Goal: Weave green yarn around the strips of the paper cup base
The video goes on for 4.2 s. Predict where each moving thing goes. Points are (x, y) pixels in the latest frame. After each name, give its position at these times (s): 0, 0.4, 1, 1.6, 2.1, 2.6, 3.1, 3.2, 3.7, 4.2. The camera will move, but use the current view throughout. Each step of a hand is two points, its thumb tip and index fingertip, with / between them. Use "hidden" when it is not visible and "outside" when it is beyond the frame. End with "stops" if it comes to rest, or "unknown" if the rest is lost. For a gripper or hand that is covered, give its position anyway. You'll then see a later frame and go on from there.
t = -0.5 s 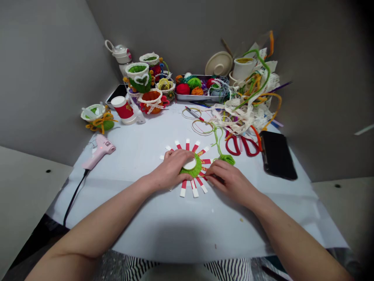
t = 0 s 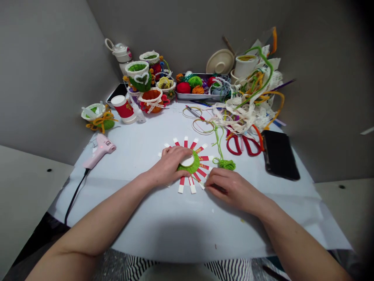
small bundle of green yarn: (226, 165) (227, 167) (229, 157) (227, 159) (226, 162) (227, 162) (228, 173) (228, 173) (231, 167) (233, 161)
right hand: (209, 185)/(206, 191) (209, 188)/(210, 195) (209, 166)/(211, 171) (206, 169)/(206, 173) (204, 175)/(204, 178) (204, 179)/(204, 181) (207, 197)/(210, 205) (207, 197)/(211, 206) (212, 183)/(213, 190) (209, 167)/(211, 172)

